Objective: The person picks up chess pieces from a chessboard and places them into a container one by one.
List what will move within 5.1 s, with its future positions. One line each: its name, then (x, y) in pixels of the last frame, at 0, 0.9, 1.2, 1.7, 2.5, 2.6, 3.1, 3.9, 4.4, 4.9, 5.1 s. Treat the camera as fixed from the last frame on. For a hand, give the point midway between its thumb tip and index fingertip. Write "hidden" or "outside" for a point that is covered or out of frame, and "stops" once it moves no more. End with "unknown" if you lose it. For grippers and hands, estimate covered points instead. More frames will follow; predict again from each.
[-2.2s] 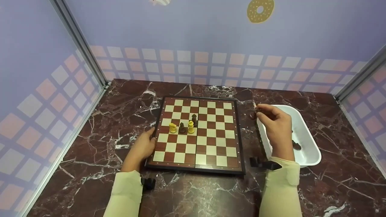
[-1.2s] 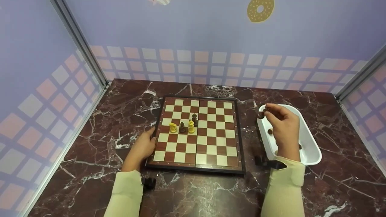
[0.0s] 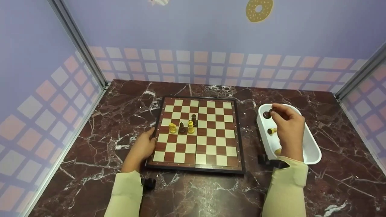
dark brown chess pawn: (268, 115) (272, 116) (272, 117) (274, 118) (274, 135) stops
right hand: (270, 106) (273, 108) (274, 108) (276, 109) (278, 110) (278, 110) (275, 108) (264, 106) (259, 106) (251, 106) (248, 106)

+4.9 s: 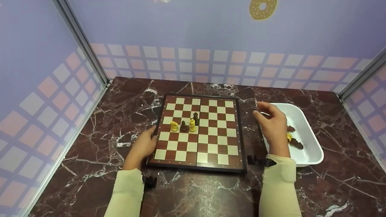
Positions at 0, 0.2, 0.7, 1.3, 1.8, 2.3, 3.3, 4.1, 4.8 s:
right hand: (253, 105) (251, 105) (246, 106) (238, 107) (233, 108) (226, 110) (219, 112) (212, 116) (206, 119)

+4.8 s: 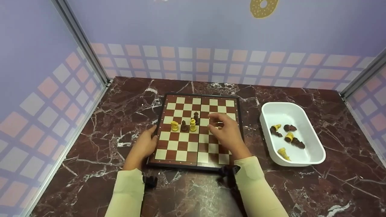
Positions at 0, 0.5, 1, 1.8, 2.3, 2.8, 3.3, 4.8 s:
right hand: (206, 118) (204, 119) (202, 118) (197, 118) (193, 118) stops

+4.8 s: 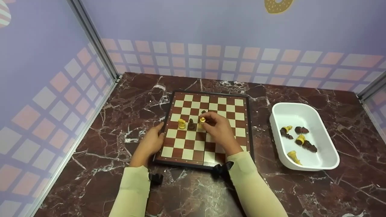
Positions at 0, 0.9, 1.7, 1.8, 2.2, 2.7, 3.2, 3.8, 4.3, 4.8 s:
tall yellow chess piece: (202, 124) (206, 121) (209, 121) (210, 121) (213, 121) (219, 120) (226, 117) (236, 114) (242, 113) (248, 112)
right hand: (199, 118) (202, 114) (205, 115) (206, 115) (209, 115) (215, 113) (223, 110) (233, 107) (240, 106) (246, 105)

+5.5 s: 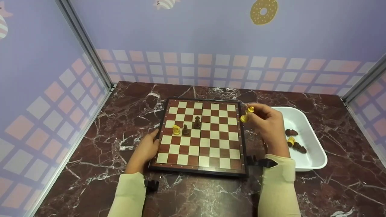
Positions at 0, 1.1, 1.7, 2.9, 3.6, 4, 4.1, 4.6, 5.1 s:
tall yellow chess piece: (247, 115) (257, 113) (262, 114) (272, 113) (277, 114) (281, 114) (283, 115) (285, 117) (284, 124)
right hand: (245, 108) (256, 107) (261, 106) (271, 106) (275, 106) (280, 108) (280, 108) (284, 110) (285, 110)

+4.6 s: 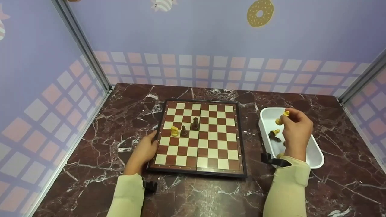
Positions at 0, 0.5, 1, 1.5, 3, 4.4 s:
tall yellow chess piece: (282, 118) (281, 124) (280, 145) stops
right hand: (281, 111) (282, 110) (282, 109) (279, 109) (260, 106) (245, 107)

